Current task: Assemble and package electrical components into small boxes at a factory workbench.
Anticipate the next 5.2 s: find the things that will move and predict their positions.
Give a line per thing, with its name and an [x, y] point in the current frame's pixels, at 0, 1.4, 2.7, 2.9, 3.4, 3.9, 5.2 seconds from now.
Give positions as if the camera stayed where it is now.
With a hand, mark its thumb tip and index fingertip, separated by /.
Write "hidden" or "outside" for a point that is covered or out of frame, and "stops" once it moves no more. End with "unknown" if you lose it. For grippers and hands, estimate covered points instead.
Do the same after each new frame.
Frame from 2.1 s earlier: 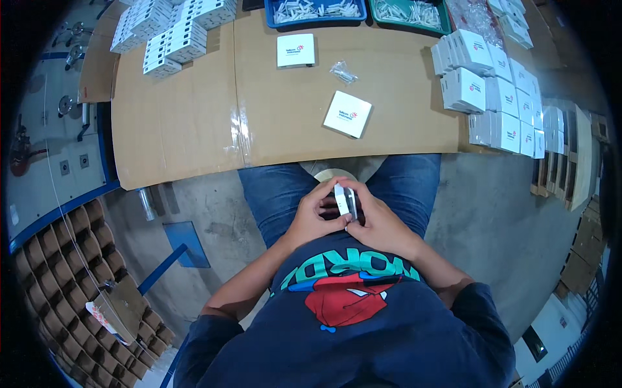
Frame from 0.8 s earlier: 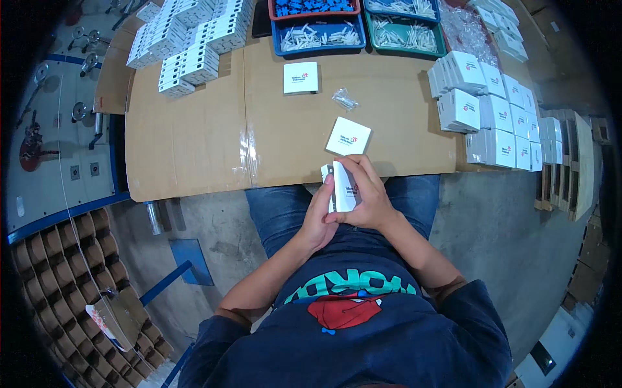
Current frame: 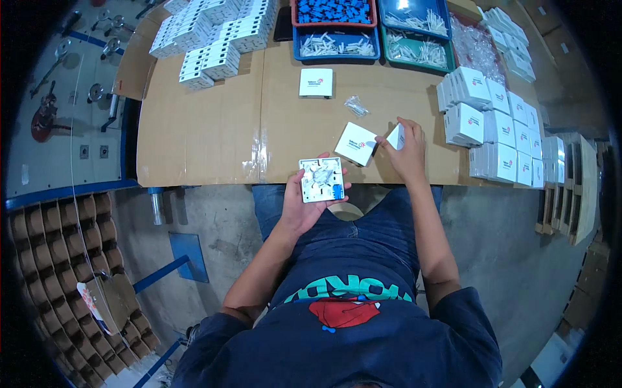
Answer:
white plastic box base: [322, 179] [320, 166] [307, 174] [309, 161] [303, 141] stops
white square box with logo: [316, 82] [316, 82] [316, 82] [316, 82] [316, 82] [307, 89] [317, 226]
small clear bag of screws: [321, 176] [345, 147] [362, 122] stops
small blue connector: [337, 191] [335, 175] hidden hidden hidden hidden hidden
left hand: [301, 166]/[329, 154] [296, 151]/[326, 145] [289, 164]/[314, 159] [292, 154]/[314, 151] [299, 142]/[289, 127] [290, 143]/[276, 127] [324, 241]/[321, 209]
right hand: [379, 139]/[400, 120] [348, 155]/[344, 136] [361, 96]/[365, 86] [359, 112]/[365, 101] [341, 93]/[340, 80] [308, 103]/[300, 82] [327, 242]/[321, 216]

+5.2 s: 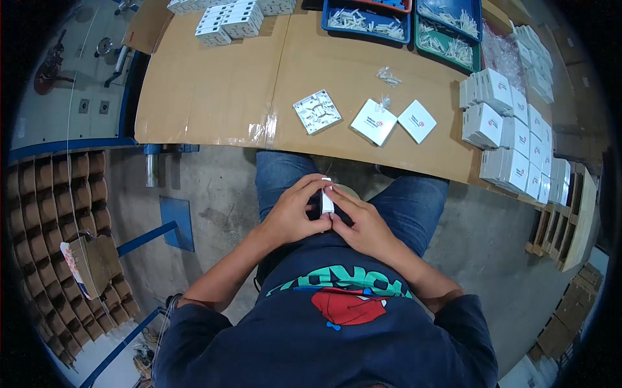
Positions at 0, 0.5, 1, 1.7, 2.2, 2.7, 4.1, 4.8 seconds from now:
white square box with logo: [327, 199] [324, 236] [317, 233] [321, 224] [310, 233] [310, 228] [415, 124] [424, 123]
left hand: [329, 217]/[330, 182] [322, 224]/[337, 198] [298, 183]/[340, 196] [302, 175]/[338, 194] [289, 189]/[303, 177] [299, 189]/[309, 175] [389, 113]/[383, 94] [297, 129]/[284, 110]
right hand: [331, 218]/[329, 190] [331, 236]/[332, 214] [324, 228]/[319, 211] [316, 210]/[321, 200] [295, 205]/[307, 201] [301, 210]/[305, 202] [401, 143]/[420, 108] [382, 106]/[383, 93]

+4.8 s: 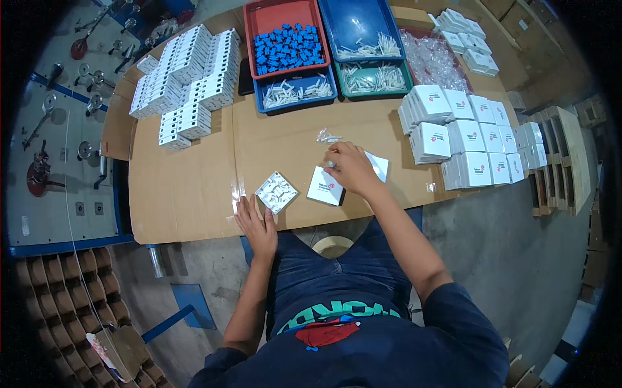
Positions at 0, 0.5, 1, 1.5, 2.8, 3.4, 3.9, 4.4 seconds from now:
bunch of small clear sleeves: [327, 137] [325, 135] [356, 110] [365, 85] [374, 69] [374, 61] [376, 58] hidden
small clear bag of screws: [330, 165] [334, 162] [334, 162] [321, 157] [298, 137] [296, 132] [289, 125] [300, 125]
left hand: [267, 210]/[252, 197] [268, 209]/[252, 197] [340, 166]/[323, 161] [331, 155]/[327, 152] [298, 127]/[297, 129] [297, 122]/[297, 124] [282, 120]/[290, 123] [294, 116]/[296, 118]
right hand: [331, 167]/[329, 154] [332, 134]/[337, 131] [359, 103]/[356, 102] [366, 78]/[361, 82] [372, 73]/[375, 69] [374, 65]/[374, 65] [377, 63]/[374, 62] [378, 58]/[377, 57]

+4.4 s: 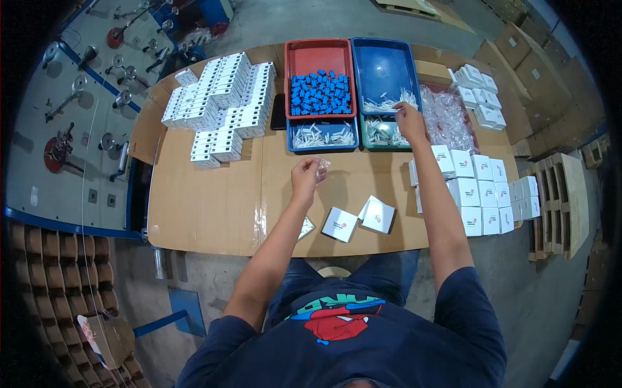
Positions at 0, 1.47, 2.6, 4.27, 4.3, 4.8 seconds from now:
white plastic box base: [305, 227] [305, 227] [305, 227] [294, 221] [296, 219] [320, 215]
white square box with logo: [378, 214] [378, 214] [378, 214] [383, 216] [385, 216] [359, 184]
left hand: [317, 160]/[318, 161] [257, 224]/[249, 219] unknown
right hand: [396, 113]/[395, 112] [328, 136]/[347, 130] [336, 123]/[333, 122] [380, 231]/[385, 203] [381, 229]/[387, 202] [358, 197]/[365, 175]

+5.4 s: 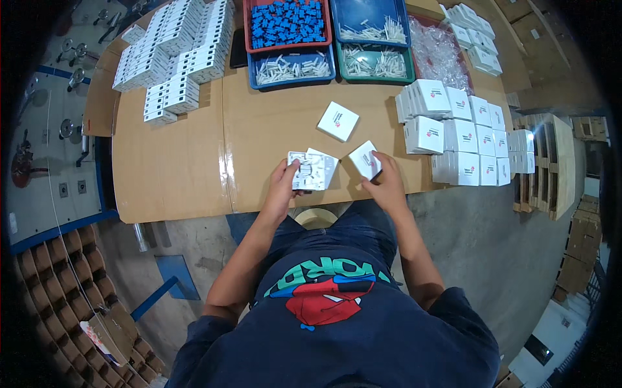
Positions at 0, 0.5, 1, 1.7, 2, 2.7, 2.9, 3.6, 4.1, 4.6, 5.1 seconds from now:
white plastic box base: [307, 171] [343, 169] [353, 177] [388, 168] stops
white box lid with logo: [365, 160] [375, 166] [362, 178] [388, 163] stops
white square box with logo: [338, 121] [338, 121] [338, 121] [338, 122] [328, 136] [313, 149] [310, 150] [303, 160] [295, 166] [259, 153] [237, 149]
white square box with logo: [327, 167] [327, 167] [327, 167] [315, 168] [290, 168] [284, 167] [287, 162] [277, 163] [276, 169] [253, 145] [230, 140]
left hand: [296, 162]/[303, 162] [326, 157]/[342, 158] [346, 161]/[354, 172] [326, 183]/[294, 148] [290, 163]/[292, 158] [274, 161]/[285, 160] [274, 162]/[288, 162] [276, 163]/[297, 171] [257, 159]/[287, 161] [254, 158]/[241, 140] [227, 152]/[215, 140]
right hand: [365, 180]/[374, 153] [371, 192]/[377, 150] [360, 201]/[361, 166] [343, 139]/[350, 113] [328, 144]/[333, 113] [312, 162]/[306, 126] [308, 167]/[301, 131] [305, 157]/[304, 138] [291, 163]/[291, 140] [264, 154]/[261, 141] [238, 152]/[238, 137]

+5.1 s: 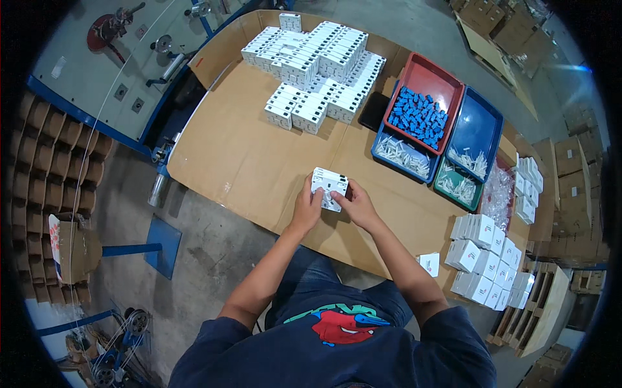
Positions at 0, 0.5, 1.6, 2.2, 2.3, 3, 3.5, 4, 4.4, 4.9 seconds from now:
white square box with logo: [328, 190] [343, 127] [338, 119] stops
white square box with logo: [330, 180] [348, 119] [342, 112] stops
white square box with logo: [305, 123] [305, 123] [305, 123] [305, 123] [300, 121] [299, 120] [296, 128] [348, 202] [361, 213] [388, 222]
small stack of white boxes: [310, 110] [310, 110] [310, 110] [310, 110] [304, 112] [301, 111] [300, 119] [339, 221] [339, 211] [348, 208]
left hand: [321, 188]/[315, 170] [319, 192]/[306, 175] [322, 196]/[311, 180] [323, 195]/[312, 181] [322, 195]/[311, 181] [299, 134]/[279, 118] [293, 134]/[280, 121] [334, 194]/[343, 197] [351, 196]/[348, 193] [343, 197]/[341, 186]
right hand: [331, 194]/[335, 180] [345, 131]/[356, 123] [340, 129]/[357, 121] [310, 131]/[313, 115] [309, 130]/[314, 114] [308, 127]/[314, 108] [305, 133]/[312, 114] [337, 232]/[355, 211] [346, 230]/[363, 217] [374, 234]/[393, 221]

